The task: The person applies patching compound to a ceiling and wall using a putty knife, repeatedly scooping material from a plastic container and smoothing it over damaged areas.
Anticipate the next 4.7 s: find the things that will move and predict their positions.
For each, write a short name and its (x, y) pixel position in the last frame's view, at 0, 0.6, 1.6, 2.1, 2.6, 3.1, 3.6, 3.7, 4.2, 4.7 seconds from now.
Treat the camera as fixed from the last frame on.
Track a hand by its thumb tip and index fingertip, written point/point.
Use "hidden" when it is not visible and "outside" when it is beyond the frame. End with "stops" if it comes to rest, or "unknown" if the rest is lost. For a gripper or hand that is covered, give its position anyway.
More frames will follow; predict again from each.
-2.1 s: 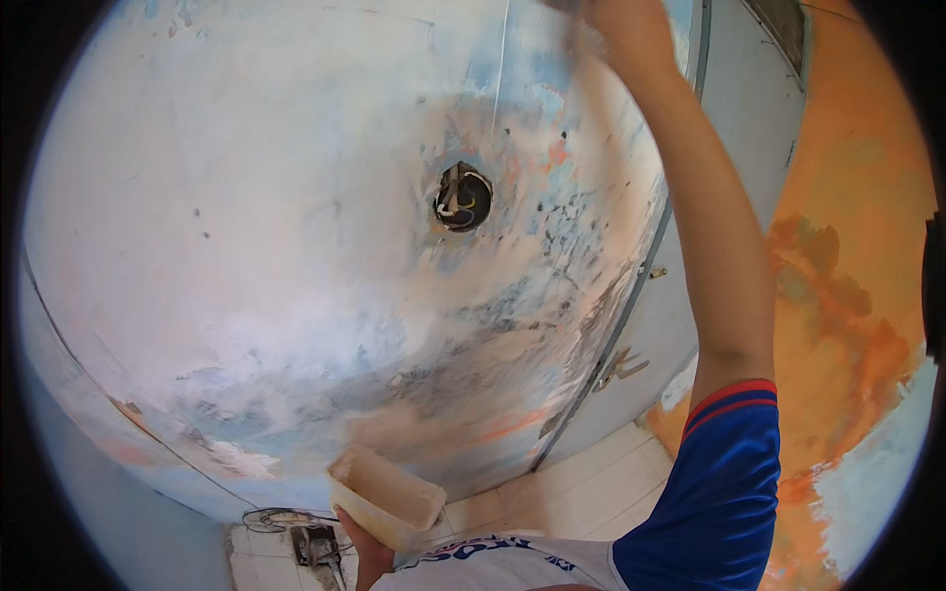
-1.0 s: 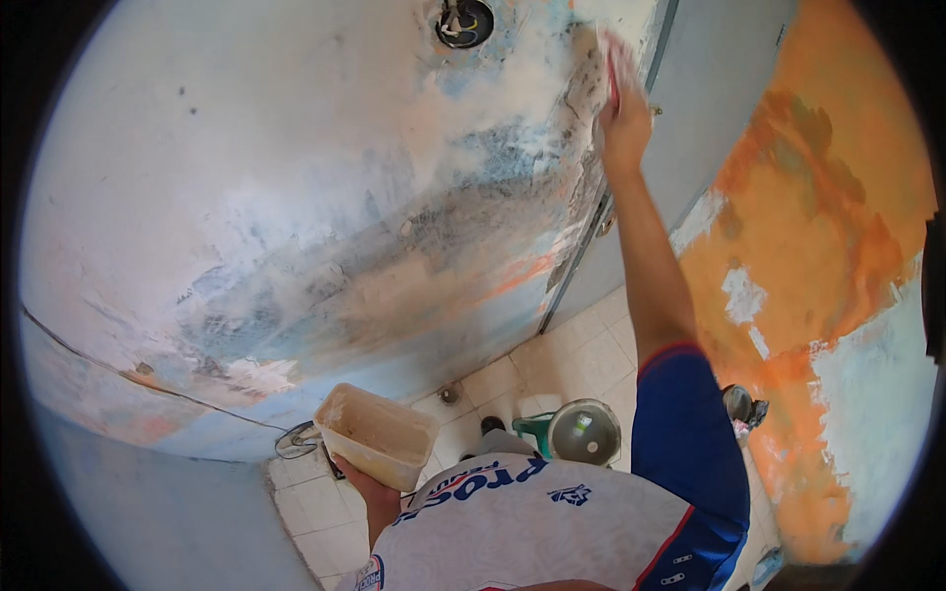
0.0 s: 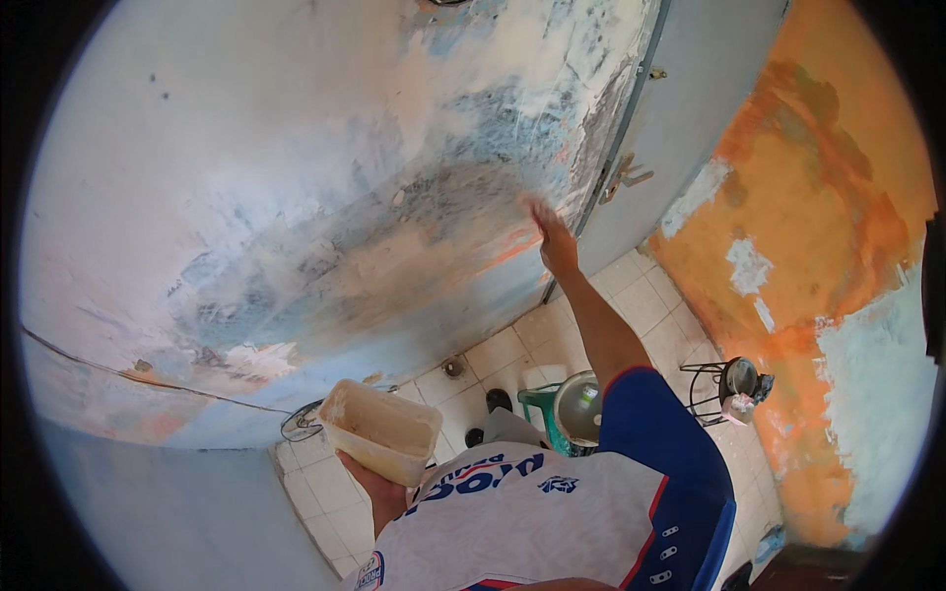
translucent plastic container: (378, 431) (367, 424) (377, 421) (408, 392) (375, 411) (378, 387) (357, 378) (356, 376) hidden hidden
red putty knife: (535, 211) (530, 174) (521, 232) (465, 338) (369, 410) (471, 312) (541, 252) (532, 240) (575, 212) (574, 137)
left hand: (336, 456)/(361, 424) (334, 449)/(349, 410) (334, 434)/(354, 402) (346, 412)/(368, 379) (326, 434)/(338, 390) (320, 424)/(332, 381) (310, 409)/(326, 375) (313, 408)/(328, 377) unknown
right hand: (548, 227)/(537, 203) (535, 189)/(527, 166) (527, 239)/(524, 210) (481, 339)/(482, 308) (394, 414)/(377, 400) (494, 310)/(485, 288) (547, 238)/(538, 248) (543, 218)/(534, 227) (595, 204)/(580, 207) (600, 126)/(582, 132)

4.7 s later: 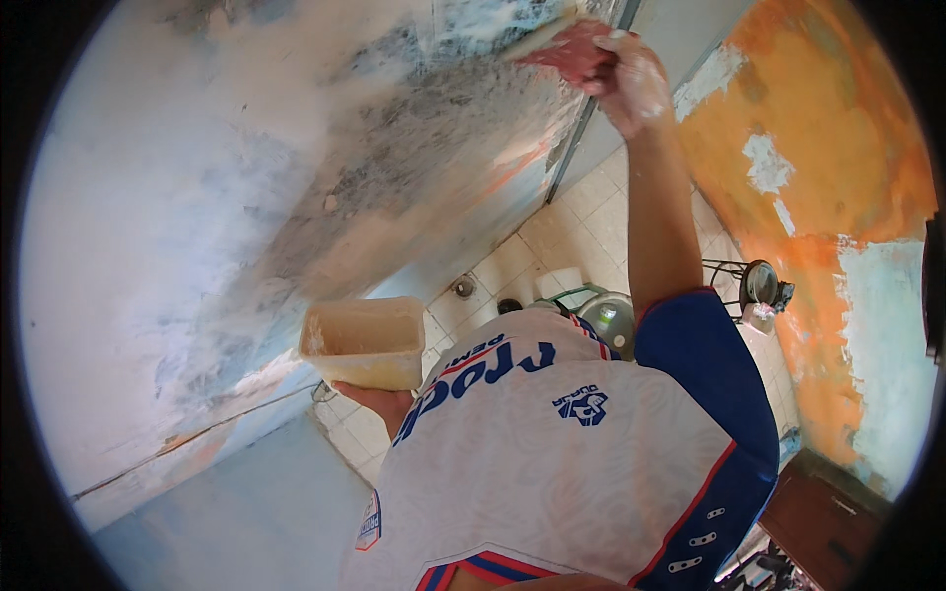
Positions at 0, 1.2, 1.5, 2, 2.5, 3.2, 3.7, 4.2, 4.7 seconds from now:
translucent plastic container: hidden (369, 344) (369, 337) (355, 394) (350, 455) (352, 444) (353, 436) (366, 361) (371, 343)
red putty knife: (566, 52) (533, 141) (588, 96) (422, 389) (344, 490) (358, 507) (369, 491) (497, 271) (564, 115)
right hand: (604, 34)/(578, 43) (548, 122)/(538, 132) (619, 103)/(599, 90) (458, 424)/(446, 386) (358, 493)/(339, 485) (374, 511)/(355, 504) (384, 486)/(375, 479) (524, 269)/(510, 247) (579, 92)/(574, 106)

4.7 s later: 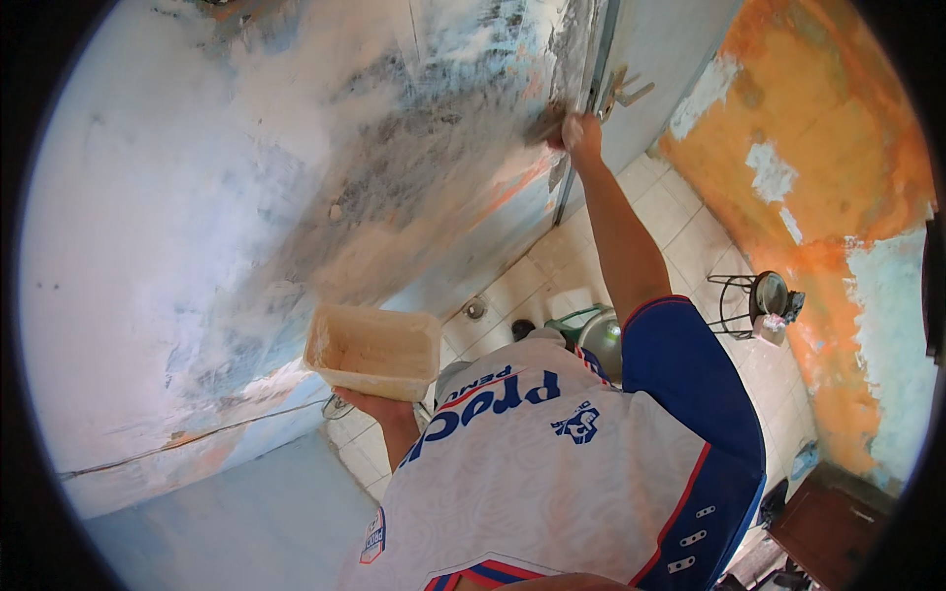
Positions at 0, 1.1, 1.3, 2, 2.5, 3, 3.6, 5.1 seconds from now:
translucent plastic container: (374, 352) (387, 324) (385, 325) (388, 329) (395, 334) (395, 340) hidden (379, 433)
red putty knife: (556, 133) (590, 91) (548, 136) (537, 126) (552, 177) (575, 59) outside outside
left hand: (334, 390)/(346, 343) (346, 358)/(366, 316) (345, 361)/(365, 316) (346, 360)/(365, 319) (358, 365)/(381, 331) (357, 374)/(373, 339) unknown
right hand: (569, 109)/(565, 124) (619, 77)/(600, 78) (569, 110)/(559, 125) (553, 111)/(547, 128) (564, 159)/(553, 168) (614, 53)/(590, 47) outside outside

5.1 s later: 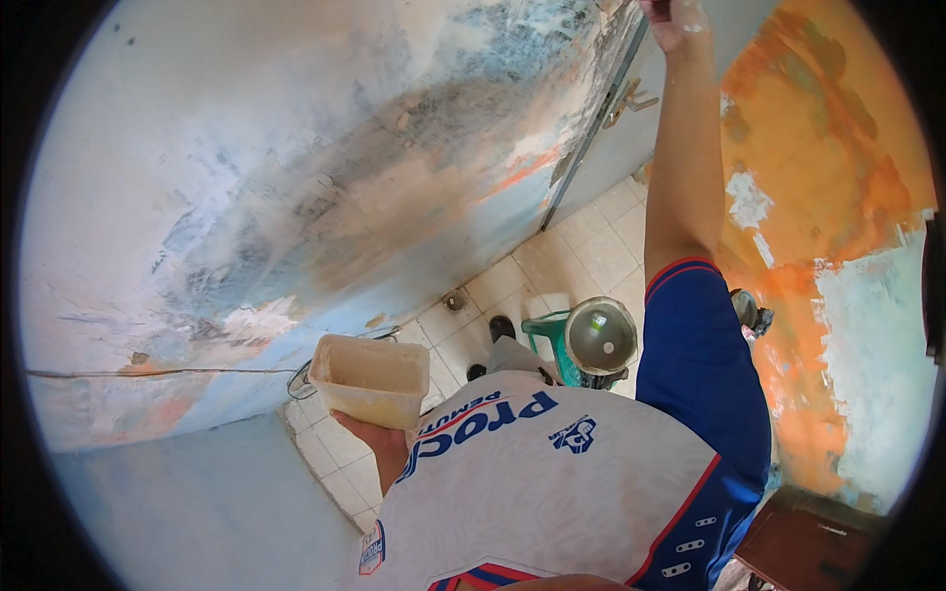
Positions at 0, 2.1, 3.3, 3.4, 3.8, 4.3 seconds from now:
translucent plastic container: (370, 380) (406, 306) (404, 312) stops
red putty knife: (649, 7) (551, 86) (543, 185) (541, 162) (613, 62) (536, 103)
left hand: (333, 416)/(349, 382) (364, 341)/(375, 301) (367, 349)/(376, 314) unknown
right hand: outside (564, 64)/(556, 74) (555, 171)/(552, 176) (553, 145)/(548, 153) (647, 69)/(641, 74) (558, 78)/(549, 86)

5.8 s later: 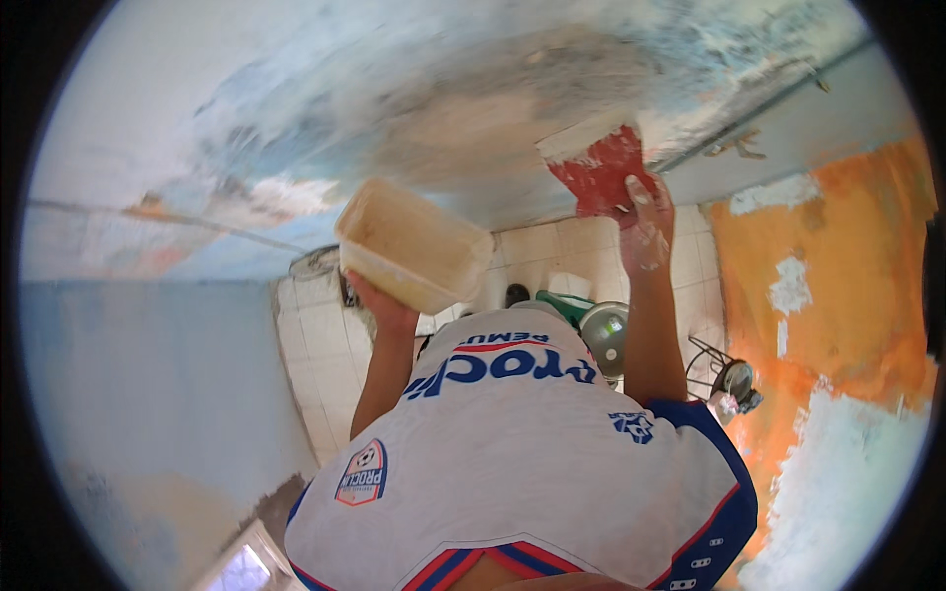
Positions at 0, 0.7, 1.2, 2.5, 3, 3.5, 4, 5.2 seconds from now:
translucent plastic container: hidden hidden (353, 310) (387, 263) (383, 253) (367, 238) hidden (417, 235)
red putty knife: (596, 165) (339, 318) (342, 329) (598, 196) (689, 78) (617, 115) (609, 161) (721, 105)
right hand: (633, 180)/(630, 168) (351, 324)/(335, 304) (363, 345)/(343, 327) (620, 188)/(608, 184) (718, 75)/(702, 71) (645, 101)/(630, 105) (630, 155)/(619, 160) (741, 114)/(735, 108)

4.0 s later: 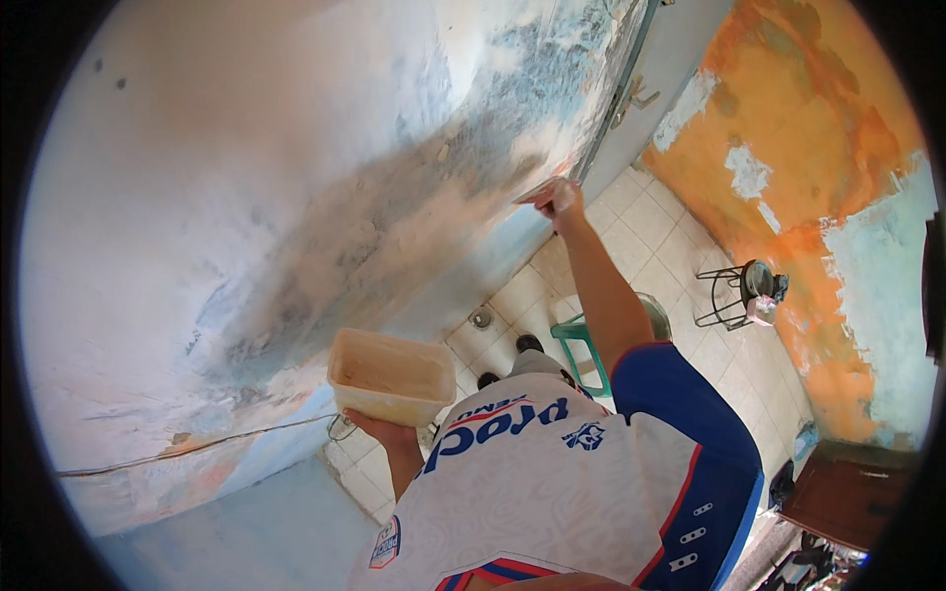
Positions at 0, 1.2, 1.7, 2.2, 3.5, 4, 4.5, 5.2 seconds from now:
translucent plastic container: hidden (429, 356) (446, 357) (443, 344) (440, 344) (432, 359) (405, 390) (391, 414)
red putty knife: (540, 194) (598, 90) (560, 97) (556, 153) (543, 190) (561, 78) (513, 122) (535, 140)
right hand: (552, 176)/(546, 187) (617, 84)/(609, 84) (568, 75)/(559, 90) (574, 131)/(557, 143) (554, 167)/(539, 182) (596, 72)/(573, 60) (531, 92)/(515, 108) (550, 125)/(540, 139)

